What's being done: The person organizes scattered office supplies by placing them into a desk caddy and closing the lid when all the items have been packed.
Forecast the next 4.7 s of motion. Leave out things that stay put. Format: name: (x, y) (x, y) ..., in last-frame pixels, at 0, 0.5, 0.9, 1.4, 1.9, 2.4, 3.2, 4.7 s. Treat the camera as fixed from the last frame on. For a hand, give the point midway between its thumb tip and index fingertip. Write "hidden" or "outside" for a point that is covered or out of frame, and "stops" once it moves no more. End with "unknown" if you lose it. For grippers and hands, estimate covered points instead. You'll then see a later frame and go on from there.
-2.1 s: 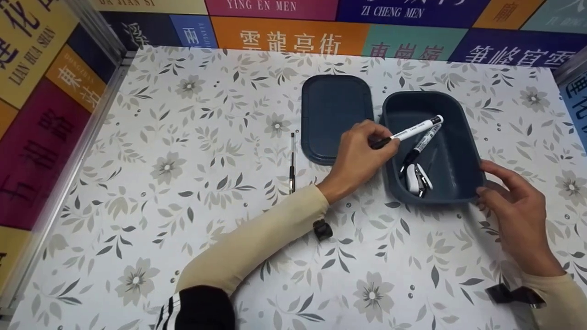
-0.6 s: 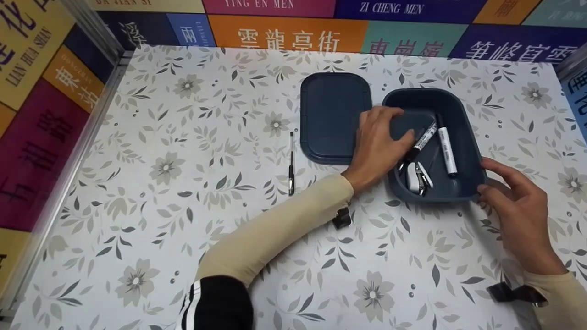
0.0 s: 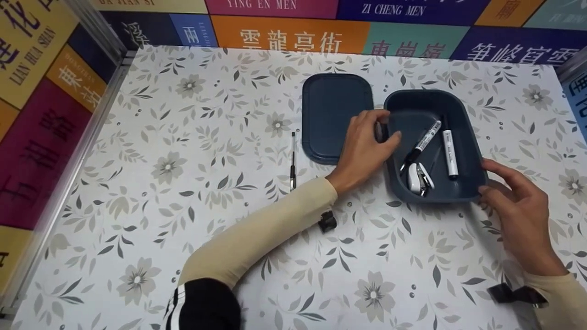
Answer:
left hand: (399, 120) (391, 126) (381, 135) (353, 139) (339, 142) (325, 146) (302, 150) (297, 170)

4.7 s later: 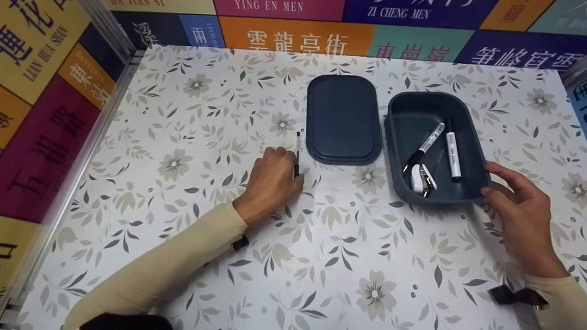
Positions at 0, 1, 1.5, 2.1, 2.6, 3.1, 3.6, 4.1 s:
clear pen with black grip: (297, 161) (284, 159) (289, 160) (296, 161) (307, 161) (320, 159) (331, 157) (347, 152)
left hand: (301, 169) (280, 171) (287, 170) (294, 170) (303, 171) (315, 170) (326, 168) (339, 164)

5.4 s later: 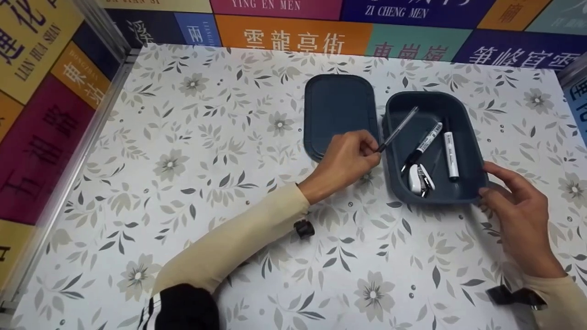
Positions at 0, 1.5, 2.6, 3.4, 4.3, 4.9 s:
clear pen with black grip: (391, 138) (430, 127) hidden (399, 143) stops
left hand: (382, 151) (420, 140) (414, 132) (385, 138) (350, 143) (329, 147)
right hand: (485, 173) (487, 174) (486, 173) (497, 171) (463, 175) (426, 181)

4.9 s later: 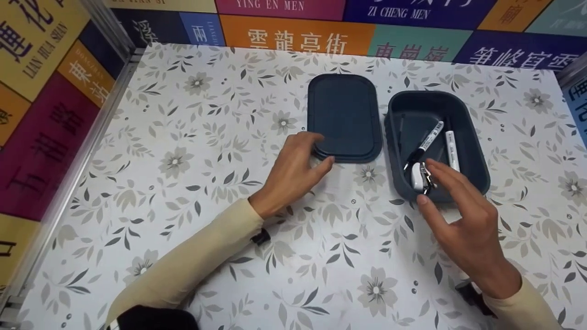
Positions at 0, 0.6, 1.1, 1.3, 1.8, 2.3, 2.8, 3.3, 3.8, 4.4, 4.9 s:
dark blue plastic lid: (344, 117) (344, 117) (344, 117) (344, 117) (344, 117) (344, 117) (343, 120) (333, 125) (322, 132) (317, 142) (320, 147)
left hand: (333, 144) (317, 144) (319, 142) (320, 142) (322, 143) (321, 143) (318, 143) (303, 140) (293, 147) (289, 159) (289, 164)
right hand: (428, 177) (396, 183) (373, 170) (372, 164) (370, 158) (366, 158) (361, 159) (360, 164) (364, 166) (365, 168) (365, 170)

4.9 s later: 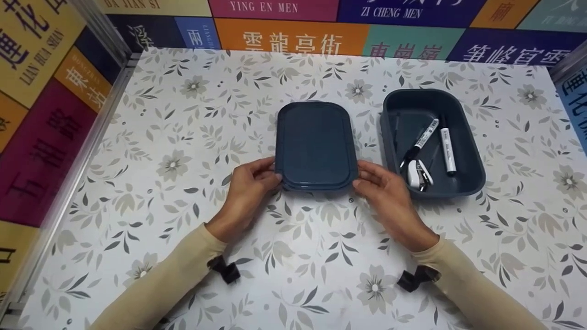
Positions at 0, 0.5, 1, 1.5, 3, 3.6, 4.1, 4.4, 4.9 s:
dark blue plastic lid: (316, 147) (319, 152) (322, 150) (327, 143) (392, 122) (414, 119) (431, 116) (443, 116) (455, 118)
left hand: (286, 164) (286, 171) (288, 171) (290, 168) (350, 147) (370, 141) (386, 136) (398, 135) (412, 136)
right hand: (361, 169) (365, 175) (369, 177) (377, 174) (443, 160) (468, 157) (483, 153) (494, 153) (508, 154)

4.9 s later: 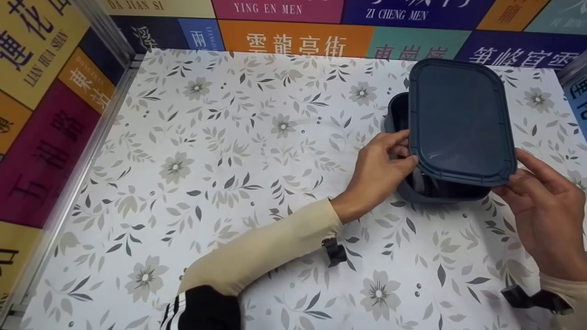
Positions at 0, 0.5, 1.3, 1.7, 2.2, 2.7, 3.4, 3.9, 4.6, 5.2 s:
dark blue plastic lid: (461, 122) (464, 123) (486, 125) (488, 131) (495, 133) (491, 132) (484, 130) (479, 128) (480, 115) (466, 123)
left hand: (417, 140) (419, 143) (427, 156) (436, 162) (471, 155) (503, 118) (519, 106) (512, 103) (494, 100) (449, 114)
right hand: (516, 159) (522, 157) (556, 148) unknown

